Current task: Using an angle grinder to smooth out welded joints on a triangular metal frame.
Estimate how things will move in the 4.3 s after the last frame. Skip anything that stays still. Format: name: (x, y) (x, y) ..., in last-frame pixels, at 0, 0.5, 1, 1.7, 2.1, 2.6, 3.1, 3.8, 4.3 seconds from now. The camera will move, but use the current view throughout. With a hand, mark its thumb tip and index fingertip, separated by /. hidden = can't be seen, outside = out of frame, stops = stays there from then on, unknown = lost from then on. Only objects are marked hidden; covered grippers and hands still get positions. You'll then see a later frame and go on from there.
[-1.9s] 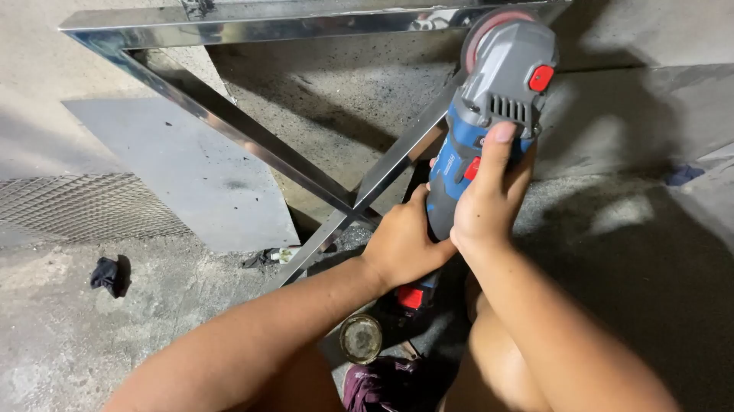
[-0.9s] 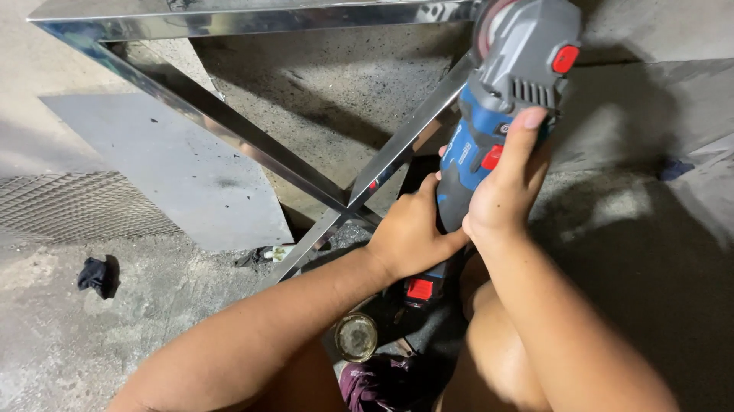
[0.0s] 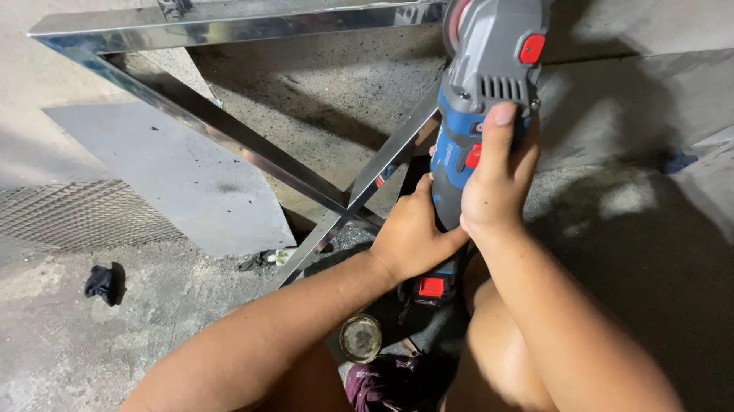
blue and grey cordless angle grinder: (466, 149) (450, 146) (418, 150) (409, 150) (413, 151) (401, 160) (400, 160) (449, 157) (405, 160)
left hand: (470, 218)/(434, 181) (469, 217)/(432, 184) (454, 219)/(414, 184) (449, 215)/(409, 185) (441, 220)/(402, 186) (441, 219)/(402, 191) (441, 218)/(403, 191) (460, 226)/(423, 190) (444, 219)/(406, 191)
right hand: (505, 114)/(494, 88) (479, 104)/(466, 81) (428, 113)/(430, 84) (416, 112)/(418, 86) (425, 114)/(425, 81) (393, 113)/(426, 81) (392, 116)/(414, 82) (483, 120)/(472, 95) (406, 114)/(415, 95)

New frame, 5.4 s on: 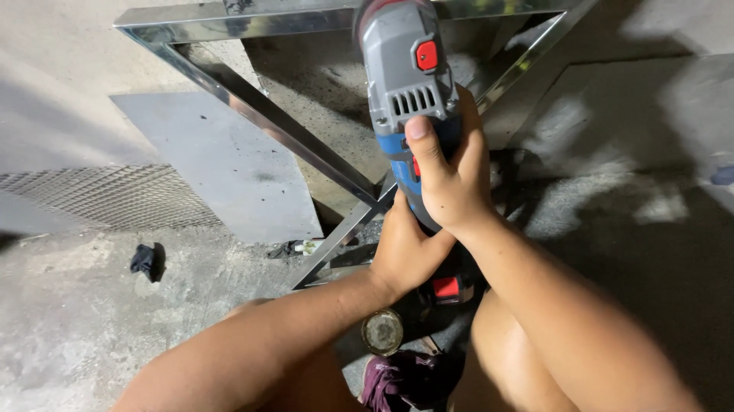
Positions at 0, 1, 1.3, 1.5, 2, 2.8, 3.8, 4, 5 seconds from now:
blue and grey cordless angle grinder: (416, 160) (418, 165) (440, 167) (452, 165) (461, 163) (512, 144) (517, 140) (531, 136) (533, 141)
left hand: (464, 214)/(429, 188) (461, 223)/(424, 196) (477, 223)/(441, 195) (485, 224)/(446, 196) (486, 227)/(446, 197) (498, 213)/(463, 178) (509, 215)/(475, 165) (509, 219)/(482, 162) (496, 235)/(479, 181)
right hand: (406, 118)/(419, 91) (410, 131)/(426, 102) (444, 135)/(459, 102) (460, 135)/(473, 102) (480, 116)/(480, 105) (570, 114)/(544, 96) (575, 108)/(550, 86) (601, 104)/(560, 86) (603, 109)/(570, 99)

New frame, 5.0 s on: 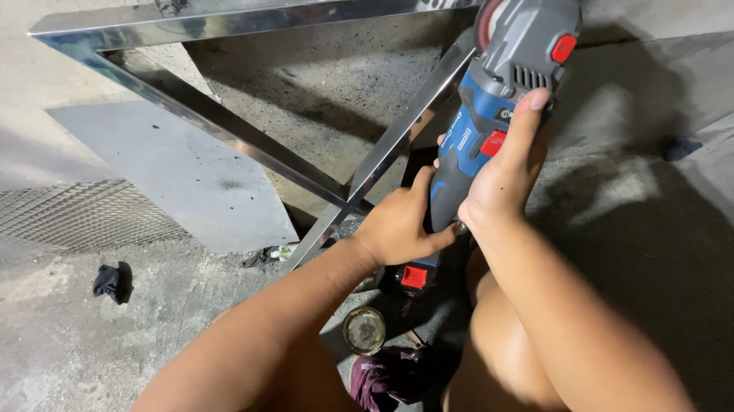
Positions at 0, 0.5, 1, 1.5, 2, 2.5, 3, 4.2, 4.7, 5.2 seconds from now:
blue and grey cordless angle grinder: (479, 135) (480, 134) (464, 132) (423, 136) (419, 137) (402, 135) (389, 133) (379, 152) (400, 150) (407, 150)
left hand: (456, 231)/(436, 178) (461, 230)/(437, 178) (465, 225)/(434, 169) (442, 220)/(406, 180) (435, 219)/(396, 177) (428, 215)/(389, 173) (422, 215)/(385, 181) (414, 219)/(379, 188) (430, 213)/(389, 183) (427, 221)/(385, 189)
right hand: (535, 100)/(510, 91) (541, 98)/(484, 95) (509, 88)/(479, 73) (442, 98)/(431, 78) (445, 99)/(433, 83) (417, 90)/(400, 76) (400, 88)/(386, 89) (373, 109)/(385, 78) (407, 109)/(411, 78) (419, 105)/(417, 89)

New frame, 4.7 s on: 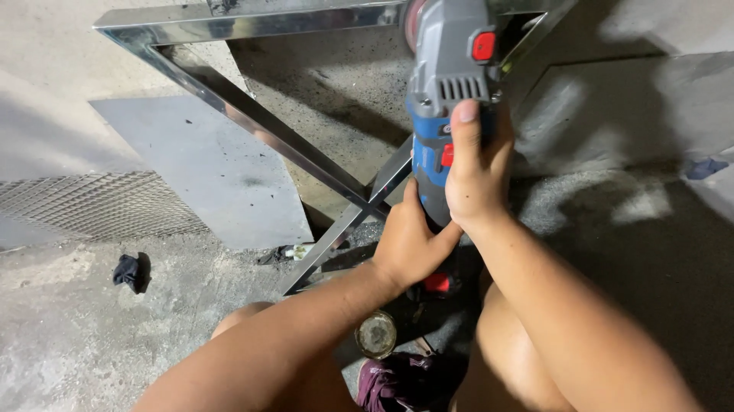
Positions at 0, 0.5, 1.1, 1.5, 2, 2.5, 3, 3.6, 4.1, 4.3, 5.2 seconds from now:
blue and grey cordless angle grinder: (443, 149) (451, 149) (439, 161) (448, 156) (429, 162) (430, 157) (411, 166) (394, 173) (400, 159) (386, 170) (385, 169)
left hand: (469, 212)/(424, 182) (465, 220)/(419, 188) (474, 223)/(429, 191) (476, 225)/(425, 188) (467, 215)/(427, 188) (463, 221)/(428, 194) (453, 223)/(420, 196) (444, 226)/(412, 198) (442, 215)/(409, 191) (433, 216)/(405, 193) (436, 221)/(409, 195)
right hand: (460, 107)/(460, 78) (476, 103)/(468, 89) (443, 116)/(447, 88) (467, 107)/(464, 86) (422, 119)/(425, 92) (433, 113)/(433, 92) (405, 131)/(414, 96) (371, 140)/(379, 106) (389, 117)/(392, 85) (362, 135)/(367, 99) (366, 136)/(371, 99)

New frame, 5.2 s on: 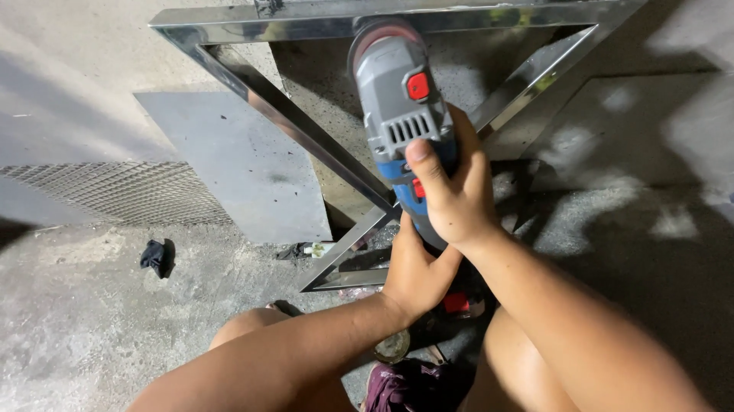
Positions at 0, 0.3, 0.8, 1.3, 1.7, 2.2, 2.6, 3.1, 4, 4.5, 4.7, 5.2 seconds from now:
blue and grey cordless angle grinder: (419, 176) (431, 162) (421, 166) (401, 171) (411, 164) (422, 164) (462, 161) (438, 164) (434, 175) (426, 176) (435, 173) (427, 177)
left hand: (464, 231)/(437, 203) (464, 218)/(432, 184) (457, 220)/(419, 184) (446, 222)/(405, 188) (449, 215)/(410, 177) (458, 217)/(421, 188) (486, 229)/(446, 196) (476, 222)/(435, 191) (476, 237)/(445, 212) (471, 229)/(437, 203) (473, 231)/(441, 206) (476, 232)/(435, 205)
right hand: (406, 143)/(412, 107) (433, 120)/(427, 90) (419, 127)/(418, 94) (401, 135)/(393, 92) (411, 127)/(409, 86) (427, 127)/(419, 98) (479, 114)/(480, 104) (438, 126)/(451, 94) (429, 138)/(446, 108) (418, 141)/(431, 109) (433, 134)/(444, 109) (414, 142)/(428, 112)

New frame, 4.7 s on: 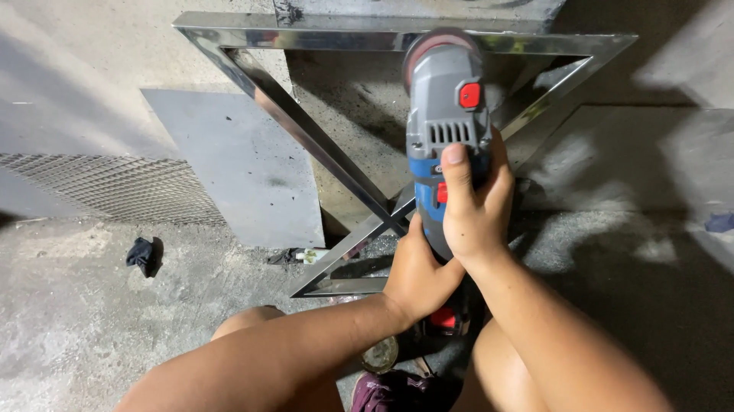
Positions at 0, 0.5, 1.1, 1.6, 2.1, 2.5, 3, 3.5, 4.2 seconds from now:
blue and grey cordless angle grinder: (440, 183) (433, 187) (430, 178) (451, 189) (464, 188) (508, 180) (579, 172) (587, 173) (588, 169)
left hand: (474, 242)/(442, 216) (478, 243)/(437, 214) (473, 234)/(437, 210) (482, 246)/(448, 222) (493, 252)/(455, 225) (513, 248)/(468, 211) (561, 241)/(519, 205) stops
right hand: (443, 145)/(454, 122) (424, 152)/(438, 123) (422, 139)/(440, 115) (455, 156)/(471, 135) (472, 154)/(481, 134) (560, 153)/(534, 134) (660, 142)/(613, 125) (675, 146)/(630, 124) (676, 138)/(626, 118)

